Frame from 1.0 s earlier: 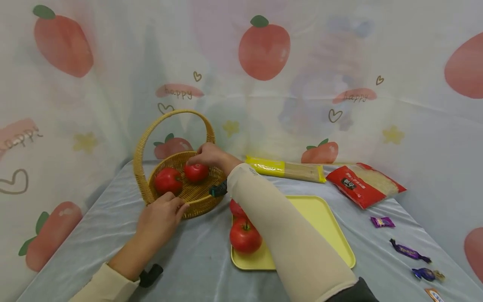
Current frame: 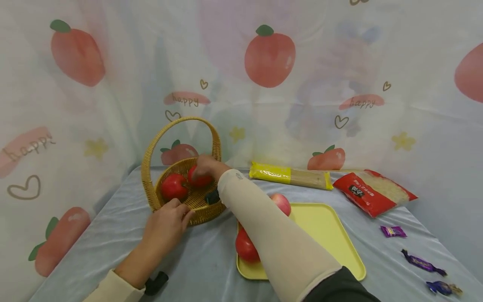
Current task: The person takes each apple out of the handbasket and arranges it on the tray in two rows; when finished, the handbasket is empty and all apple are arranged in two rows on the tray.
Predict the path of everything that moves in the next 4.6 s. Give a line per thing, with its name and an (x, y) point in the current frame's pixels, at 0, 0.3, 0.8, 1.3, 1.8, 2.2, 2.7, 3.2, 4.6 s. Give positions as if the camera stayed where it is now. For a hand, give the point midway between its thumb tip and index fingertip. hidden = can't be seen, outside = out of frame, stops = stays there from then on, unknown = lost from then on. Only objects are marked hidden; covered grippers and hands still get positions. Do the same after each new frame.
red apple: (199, 176) (198, 177) (197, 178) (196, 174) (195, 172) (195, 175) (206, 180) (217, 186) (267, 209)
right hand: (196, 176) (198, 179) (195, 179) (196, 174) (195, 174) (194, 175) (205, 179) (218, 184) (267, 206)

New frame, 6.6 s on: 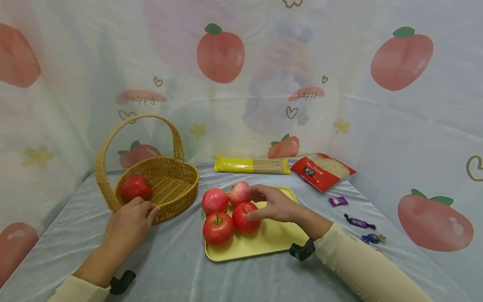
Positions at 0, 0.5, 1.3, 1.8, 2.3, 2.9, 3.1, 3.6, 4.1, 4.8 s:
right hand: (247, 205) (239, 198) (212, 189) (192, 183) (172, 177) (151, 173) (149, 174) (141, 172) (137, 179) (132, 187)

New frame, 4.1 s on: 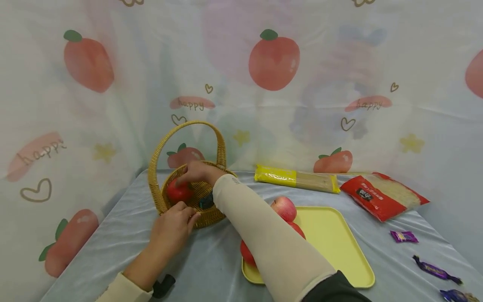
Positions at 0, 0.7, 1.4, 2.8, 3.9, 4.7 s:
red apple: (179, 191) (181, 189) (185, 183) (204, 183) (229, 191) (254, 202)
right hand: (182, 182) (177, 188) (180, 181) (200, 179) (226, 186) (250, 198)

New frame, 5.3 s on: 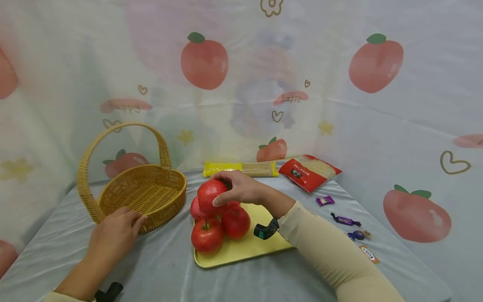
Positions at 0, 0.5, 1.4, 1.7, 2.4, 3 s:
red apple: (213, 197) (229, 201) (259, 203) (263, 208) (263, 216) (264, 219)
right hand: (210, 194) (226, 198) (258, 201) (262, 205) (261, 212) (261, 207)

